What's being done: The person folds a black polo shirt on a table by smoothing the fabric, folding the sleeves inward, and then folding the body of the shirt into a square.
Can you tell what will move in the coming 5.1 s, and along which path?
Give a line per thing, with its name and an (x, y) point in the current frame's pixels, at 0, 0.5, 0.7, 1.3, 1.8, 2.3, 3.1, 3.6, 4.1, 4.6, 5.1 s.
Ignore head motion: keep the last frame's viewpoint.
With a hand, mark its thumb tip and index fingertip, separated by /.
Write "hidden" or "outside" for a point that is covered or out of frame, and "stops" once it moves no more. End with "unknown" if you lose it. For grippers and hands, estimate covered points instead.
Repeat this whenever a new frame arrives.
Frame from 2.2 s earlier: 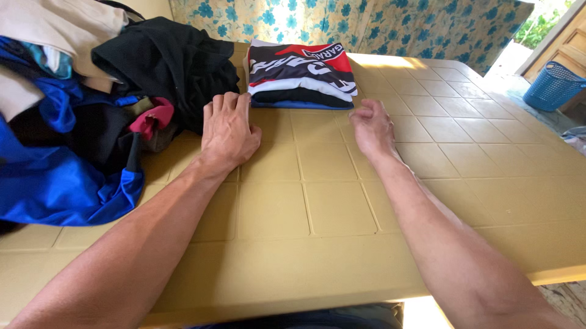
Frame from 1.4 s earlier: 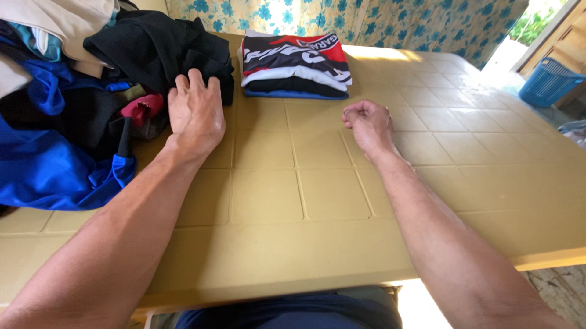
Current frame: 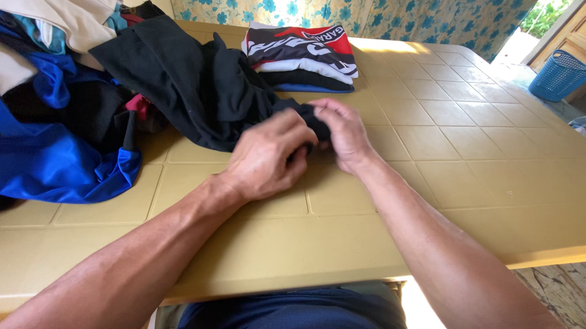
black polo shirt: (206, 90) (261, 109) (261, 104) (282, 125) (304, 141) (313, 128) (298, 135) (301, 134) (299, 137) (306, 133) (291, 132)
left hand: (297, 155)/(308, 144) (251, 122)/(242, 107) (277, 126)/(276, 120) (244, 100)/(241, 79) (274, 146)/(264, 144) (251, 116)/(235, 125) (254, 124)/(246, 123) (272, 137)/(262, 119) (267, 134)/(260, 131) (237, 107)/(225, 110) (234, 101)/(226, 107)
right hand: (317, 109)/(307, 107) (390, 91)/(381, 93) (381, 91)/(408, 82) (345, 109)/(343, 97) (381, 91)/(396, 74) (423, 87)/(424, 92) (397, 94)/(410, 80) (400, 96)/(407, 80) (360, 114)/(393, 77) (406, 95)/(406, 98) (346, 133)/(373, 83)

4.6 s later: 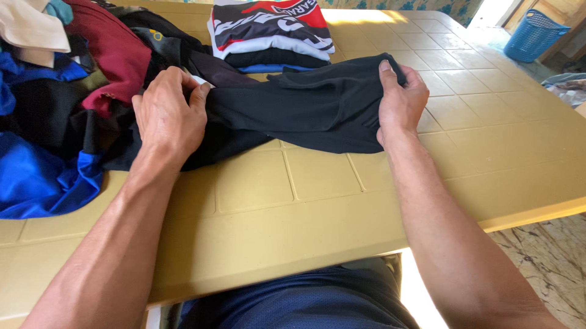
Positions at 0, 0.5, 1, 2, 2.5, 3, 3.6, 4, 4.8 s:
black polo shirt: (284, 111) (267, 112) (269, 114) (271, 123) (277, 116) (262, 114) (280, 131) (284, 133) (297, 98)
left hand: (206, 88)/(193, 93) (201, 82)/(194, 89) (221, 103)/(209, 95) (213, 99)/(207, 89) (225, 90)/(197, 49) (151, 50)/(158, 64) (249, 132)/(222, 116) (237, 159)/(215, 123) (210, 104)/(204, 89)
right hand: (386, 64)/(387, 67) (326, 109)/(351, 52) (348, 78)/(358, 63) (363, 87)/(378, 78) (347, 107)/(369, 79) (390, 123)/(391, 104) (357, 126)/(360, 96) (364, 114)/(367, 111) (437, 95)/(439, 89)

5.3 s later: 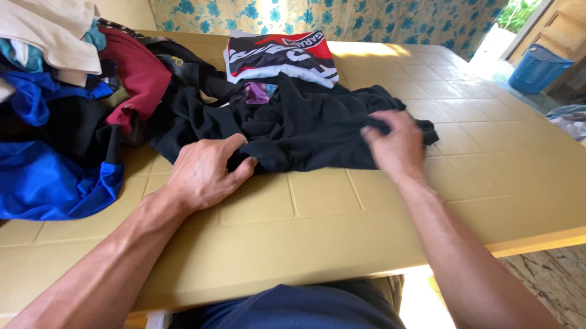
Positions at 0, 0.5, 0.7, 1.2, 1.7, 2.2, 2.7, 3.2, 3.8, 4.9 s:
black polo shirt: (293, 128) (302, 138) (300, 141) (305, 154) (311, 171) (314, 174) (312, 180) (305, 168) (314, 183) (308, 163)
left hand: (250, 162)/(240, 154) (261, 181)/(247, 157) (272, 195)/(252, 167) (261, 177)/(246, 172) (291, 150)/(284, 137) (271, 179)/(264, 148) (242, 136)/(236, 133) (217, 108)/(204, 102) (234, 123)/(212, 106) (221, 100)/(209, 77)
right hand: (364, 129)/(377, 111) (455, 159)/(453, 153) (437, 143)/(438, 139) (450, 159)/(444, 160) (424, 141)/(400, 151) (431, 149)/(432, 143) (356, 112)/(355, 103) (413, 114)/(417, 111) (416, 123)/(426, 124) (405, 112)/(429, 84)

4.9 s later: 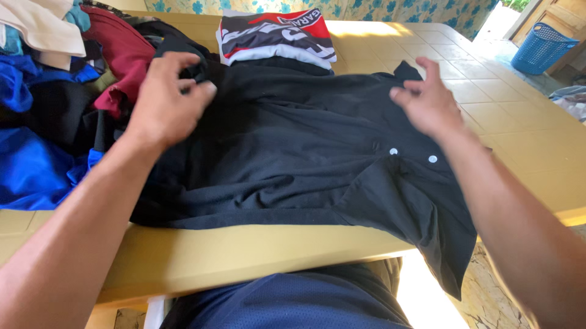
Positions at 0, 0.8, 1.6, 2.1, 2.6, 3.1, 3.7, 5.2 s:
black polo shirt: (298, 151) (294, 139) (289, 130) (291, 148) (293, 145) (296, 145) (290, 145) (287, 146)
left hand: (202, 87)/(189, 62) (234, 128)/(214, 101) (341, 176)/(354, 161) (326, 147)/(325, 121) (296, 134)/(272, 103) (294, 136)/(271, 106) (291, 138)/(270, 108) (339, 146)/(325, 116)
right hand: (398, 94)/(422, 64) (410, 87)/(414, 82) (431, 100)/(457, 109) (423, 105)/(433, 101) (432, 116)/(453, 99) (429, 125)/(437, 104) (439, 109)/(463, 110) (433, 124)/(442, 126)

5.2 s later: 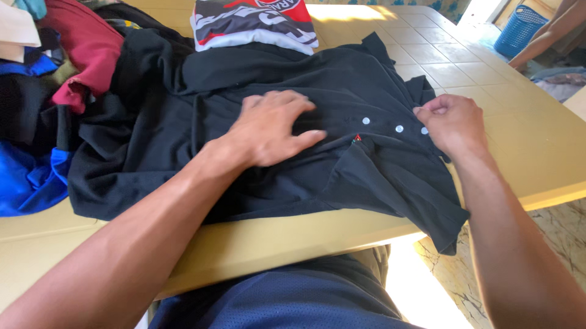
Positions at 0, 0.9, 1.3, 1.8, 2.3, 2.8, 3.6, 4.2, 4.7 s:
black polo shirt: (266, 137) (275, 131) (272, 132) (273, 131) (277, 135) (269, 122) (275, 120) (286, 133) (286, 137)
left hand: (317, 137)/(303, 105) (400, 122)/(400, 111) (381, 96)/(384, 90) (389, 110)/(397, 73) (326, 107)/(323, 98) (304, 96)/(298, 78) (406, 175)/(395, 158) (497, 199)/(488, 191) (470, 215)/(458, 165)
right hand: (416, 112)/(425, 113) (441, 107)/(446, 110) (459, 93)/(462, 95) (467, 99)/(476, 93) (413, 112)/(419, 99) (415, 91)/(427, 80) (401, 118)/(403, 108) (412, 114)/(407, 105) (408, 105)/(402, 93)

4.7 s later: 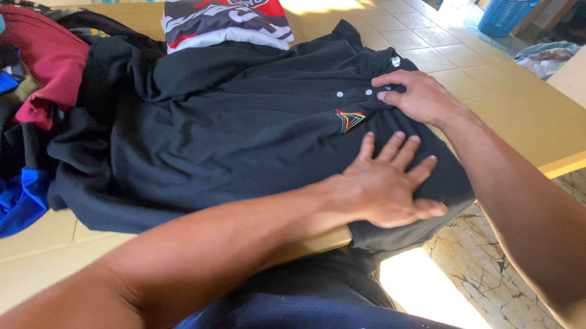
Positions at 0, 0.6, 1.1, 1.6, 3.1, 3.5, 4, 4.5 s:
black polo shirt: (261, 137) (262, 138) (267, 146) (266, 144) (265, 151) (263, 143) (254, 141) (250, 131)
left hand: (443, 208)/(432, 157) (369, 125)/(366, 108) (319, 131)/(301, 94) (320, 118)/(301, 93) (276, 129)/(275, 101) (203, 145)/(195, 114) (201, 145)/(188, 114) (201, 166)/(181, 127)
right hand: (383, 99)/(377, 86) (394, 91)/(396, 67) (395, 97)/(405, 79) (400, 85)/(420, 66) (375, 118)/(389, 97) (385, 106)/(398, 86) (319, 105)/(341, 83) (322, 100)/(338, 78)

